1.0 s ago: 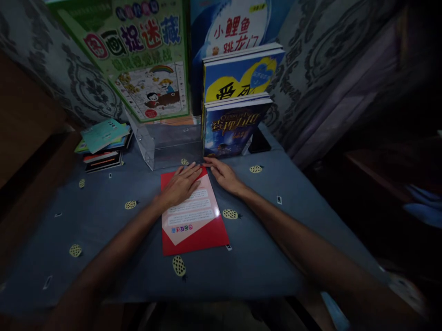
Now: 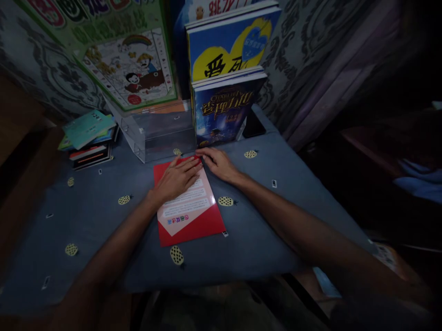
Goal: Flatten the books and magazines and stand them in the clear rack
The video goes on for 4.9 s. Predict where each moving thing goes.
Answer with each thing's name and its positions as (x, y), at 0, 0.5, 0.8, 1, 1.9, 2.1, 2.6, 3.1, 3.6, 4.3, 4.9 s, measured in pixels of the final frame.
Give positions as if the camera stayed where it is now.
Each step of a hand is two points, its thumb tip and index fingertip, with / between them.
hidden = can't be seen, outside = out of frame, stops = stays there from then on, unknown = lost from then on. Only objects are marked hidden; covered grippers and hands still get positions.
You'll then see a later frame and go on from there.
left hand: (198, 174)/(203, 166) (202, 180)/(205, 167) (201, 180)/(206, 171) (202, 182)/(207, 172) (217, 237)/(225, 218) (218, 252)/(229, 231) (219, 259)/(225, 233) (181, 262)/(187, 242) (165, 263)/(173, 252) (165, 261)/(173, 245) (184, 252)/(178, 225)
right hand: (203, 157)/(193, 153) (203, 160)/(191, 157) (204, 162)/(193, 159) (204, 162)/(193, 160) (204, 161)/(193, 159) (204, 161)/(193, 160) (203, 163)/(193, 161) (203, 164)/(193, 162) (157, 276)/(141, 252) (161, 185)/(154, 173) (186, 193)/(183, 173)

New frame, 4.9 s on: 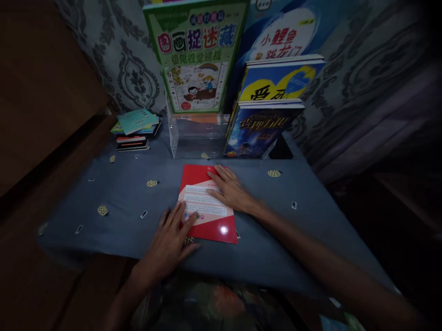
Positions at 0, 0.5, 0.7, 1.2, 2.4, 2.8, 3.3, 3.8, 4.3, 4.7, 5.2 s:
red picture puzzle book: (207, 202) (210, 238) (214, 238) (220, 170) (212, 192) stops
left hand: (197, 240)/(198, 214) (177, 269)/(193, 251) (185, 269)/(192, 231) (191, 163)/(189, 148) (191, 176)/(196, 166) (190, 178)/(195, 167) (191, 177)/(194, 167) (191, 176)/(195, 167) (191, 176)/(195, 167) (208, 177)/(210, 162) (234, 194)/(241, 184)
right hand: (207, 191)/(207, 174) (226, 236)/(215, 210) (245, 245)/(225, 217) (241, 191)/(231, 188) (234, 186)/(228, 185) (233, 182)/(227, 183) (210, 177)/(202, 174) (195, 171)/(192, 161) (228, 167)/(219, 162) (232, 160)/(223, 156) (230, 164)/(221, 158)

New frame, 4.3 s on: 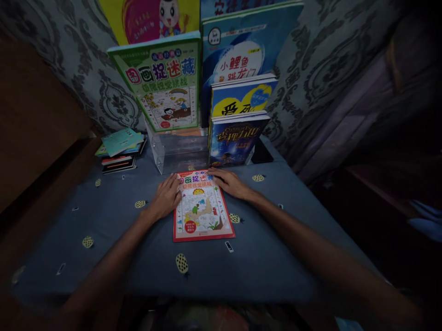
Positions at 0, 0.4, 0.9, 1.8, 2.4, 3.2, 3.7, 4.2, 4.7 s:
red picture puzzle book: (200, 205) (200, 205) (200, 205) (200, 205) (200, 205) (200, 205) (200, 205) (198, 203) (181, 214)
left hand: (179, 191)/(182, 181) (196, 190)/(197, 175) (222, 206)/(228, 194) (222, 226)/(232, 208) (185, 177)/(192, 168) (187, 175)/(193, 171) (190, 183)/(193, 175) (190, 184)/(193, 175) (199, 189)/(198, 186)
right hand: (214, 178)/(205, 173) (217, 170)/(207, 167) (215, 174)/(207, 169) (217, 176)/(206, 172) (199, 188)/(192, 181) (164, 252)/(156, 227) (181, 265)/(170, 232) (213, 225)/(211, 202) (185, 270)/(180, 243)

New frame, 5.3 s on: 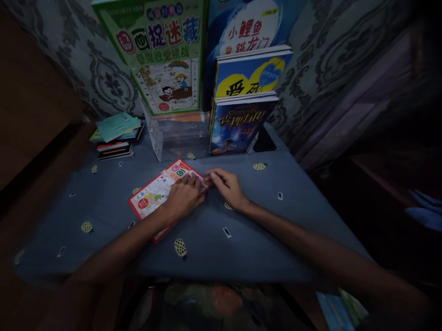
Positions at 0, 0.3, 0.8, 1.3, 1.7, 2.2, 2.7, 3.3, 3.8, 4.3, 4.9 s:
red picture puzzle book: (168, 198) (170, 195) (171, 195) (171, 199) (174, 205) (170, 198) (169, 195) (169, 195) (169, 195) (169, 195) (171, 199)
left hand: (201, 193)/(198, 184) (203, 190)/(199, 186) (202, 188)/(199, 188) (189, 179)/(184, 172) (181, 177)/(171, 177) (174, 171)/(166, 170) (183, 214)/(191, 204) (183, 230)/(188, 220) (184, 230)/(190, 218) (173, 190)/(173, 175) (163, 182)/(159, 168)
right hand: (209, 173)/(203, 179) (213, 168)/(205, 170) (216, 167)/(207, 170) (209, 182)/(204, 187) (199, 184)/(196, 181) (192, 176)/(188, 170) (192, 176)/(189, 171) (190, 195)/(184, 184) (189, 225)/(184, 187) (188, 230)/(185, 186) (178, 194)/(185, 169)

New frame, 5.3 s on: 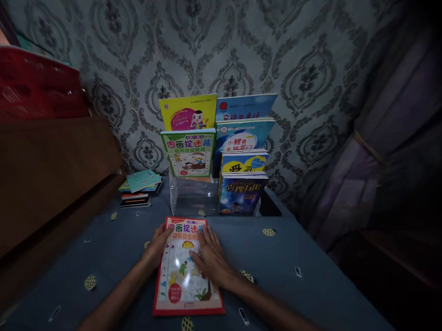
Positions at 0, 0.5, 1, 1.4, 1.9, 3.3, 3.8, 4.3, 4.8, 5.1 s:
red picture puzzle book: (188, 264) (196, 256) (193, 217) (191, 216) (191, 212) (191, 145) (189, 148) (191, 153) stops
left hand: (176, 225)/(173, 224) (186, 206)/(187, 207) (175, 197)/(183, 190) (179, 198)/(185, 190) (184, 215)/(187, 190) (180, 149)/(169, 144) (179, 148)/(170, 145) (174, 155)/(169, 148) (173, 155)/(171, 150) (173, 154)/(172, 153)
right hand: (190, 253)/(194, 229) (201, 226)/(194, 222) (193, 221)/(201, 195) (195, 218)/(195, 203) (200, 215)/(196, 196) (209, 153)/(207, 144) (208, 152)/(210, 132) unknown

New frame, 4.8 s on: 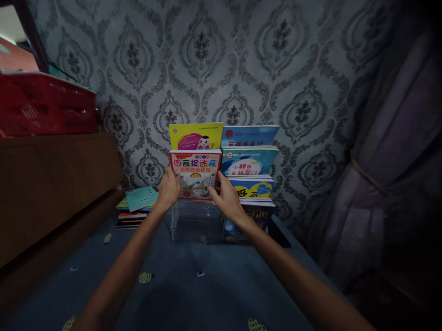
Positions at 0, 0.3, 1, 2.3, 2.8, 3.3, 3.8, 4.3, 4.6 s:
teal booklet: (142, 198) (142, 198) (142, 198) (142, 198) (146, 198) (146, 200) (141, 212) stops
lime green booklet: (122, 204) (122, 204) (122, 204) (122, 204) (126, 204) (126, 207) (135, 225) (135, 228) (142, 226)
left hand: (177, 176)/(176, 170) (177, 175)/(177, 173) (177, 174)/(177, 173) (139, 212)/(139, 204) (137, 211)/(138, 207) (136, 210)/(137, 208) (135, 231)/(141, 220) (140, 228)/(148, 218) (133, 226)/(145, 216)
right hand: (210, 187)/(214, 169) (210, 188)/(213, 170) (205, 193)/(206, 177) outside (198, 284)/(191, 285) stops

